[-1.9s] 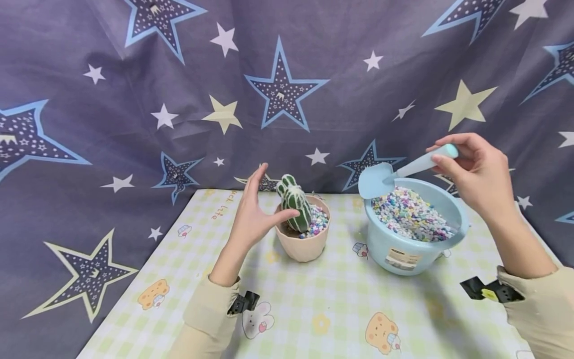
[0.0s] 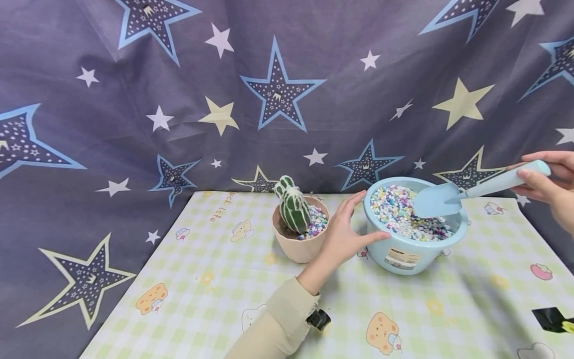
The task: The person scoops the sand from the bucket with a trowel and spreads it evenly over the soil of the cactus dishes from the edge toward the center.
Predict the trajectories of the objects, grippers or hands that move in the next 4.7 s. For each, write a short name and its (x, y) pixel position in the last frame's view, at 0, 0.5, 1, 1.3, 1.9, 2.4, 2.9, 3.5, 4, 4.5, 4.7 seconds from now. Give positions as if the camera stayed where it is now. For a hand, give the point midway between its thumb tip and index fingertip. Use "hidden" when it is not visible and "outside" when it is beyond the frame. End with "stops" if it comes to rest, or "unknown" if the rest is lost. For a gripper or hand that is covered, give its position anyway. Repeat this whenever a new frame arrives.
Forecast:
light blue plastic trowel: (472, 192) (480, 195) (485, 196) (489, 197) (468, 205) (454, 205) (450, 203) (455, 208) (449, 210) stops
right hand: (512, 163) (516, 164) (519, 162) (518, 162) (491, 182) (477, 185) (467, 186) (479, 194) (471, 197) (476, 196) (477, 197)

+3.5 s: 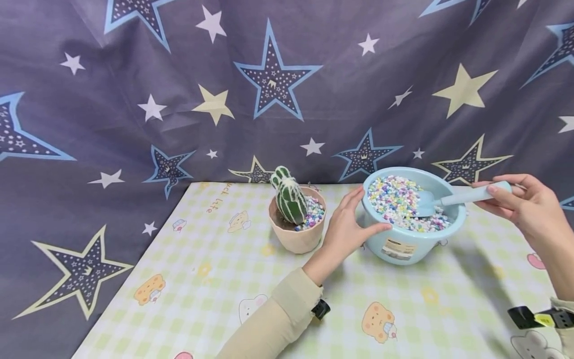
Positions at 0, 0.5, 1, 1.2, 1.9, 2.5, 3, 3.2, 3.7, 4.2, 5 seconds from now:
light blue plastic trowel: (454, 199) (447, 201) (445, 201) (445, 202) (446, 202) (446, 202) (448, 199) (449, 199) (450, 198) (448, 197) (439, 194)
right hand: (478, 185) (470, 188) (475, 187) (477, 188) (481, 192) (483, 193) (487, 191) (489, 191) (491, 190) (489, 188) (479, 184)

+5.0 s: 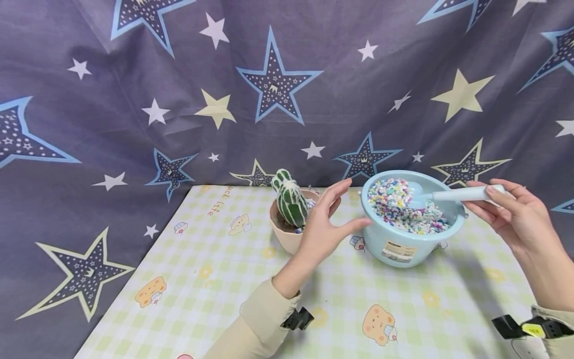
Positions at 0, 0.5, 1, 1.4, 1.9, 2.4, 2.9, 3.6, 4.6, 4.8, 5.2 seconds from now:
light blue plastic trowel: (438, 196) (426, 194) (411, 191) (401, 189) (383, 187) (371, 188) (361, 193) (355, 198) (351, 200) stops
left hand: (352, 200) (338, 197) (303, 186) (271, 181) (255, 187) (256, 196) (268, 206) (276, 213) stops
right hand: (478, 186) (465, 183) (450, 180) (437, 177) (419, 174) (405, 174) (393, 176) (382, 178) (375, 177) stops

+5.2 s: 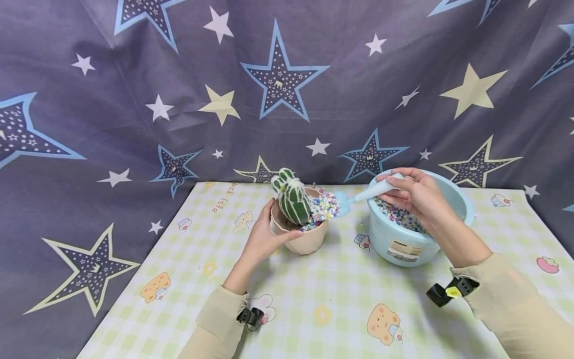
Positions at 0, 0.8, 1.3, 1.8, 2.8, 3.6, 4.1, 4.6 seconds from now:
right hand: (380, 174) (377, 170) (375, 169) (373, 168) (371, 169) (367, 167) stops

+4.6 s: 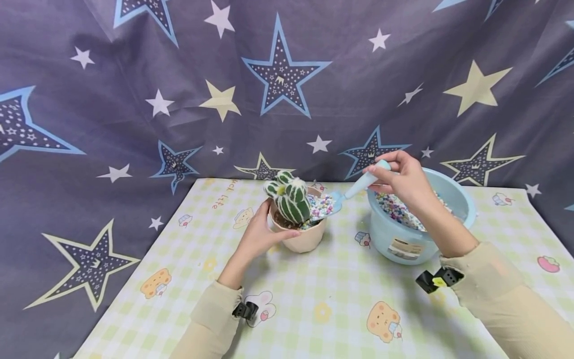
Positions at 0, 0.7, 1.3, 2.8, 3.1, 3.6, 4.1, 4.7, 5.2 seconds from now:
light blue plastic trowel: (347, 193) (346, 193) (345, 193) (338, 194) stops
left hand: (278, 211) (276, 212) (278, 214) (280, 221) (279, 222) (279, 221) (280, 223) (278, 218) (276, 216)
right hand: (365, 164) (361, 164) (358, 164) (344, 165) (344, 165) (341, 162) (338, 162) stops

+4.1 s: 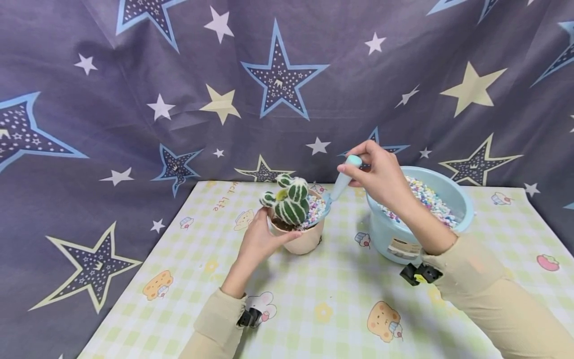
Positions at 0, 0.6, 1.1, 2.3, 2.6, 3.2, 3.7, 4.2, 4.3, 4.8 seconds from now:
light blue plastic trowel: (335, 193) (334, 193) (334, 192) (336, 181) (338, 178) (363, 164) (393, 159) (414, 163) (418, 163) (436, 164)
left hand: (280, 224) (278, 219) (276, 217) (276, 218) (276, 218) (269, 206) (261, 186) (275, 179) (279, 178) (305, 178)
right hand: (336, 163) (334, 163) (333, 161) (333, 159) (337, 157) (378, 139) (418, 135) (444, 141) (449, 142) (473, 143)

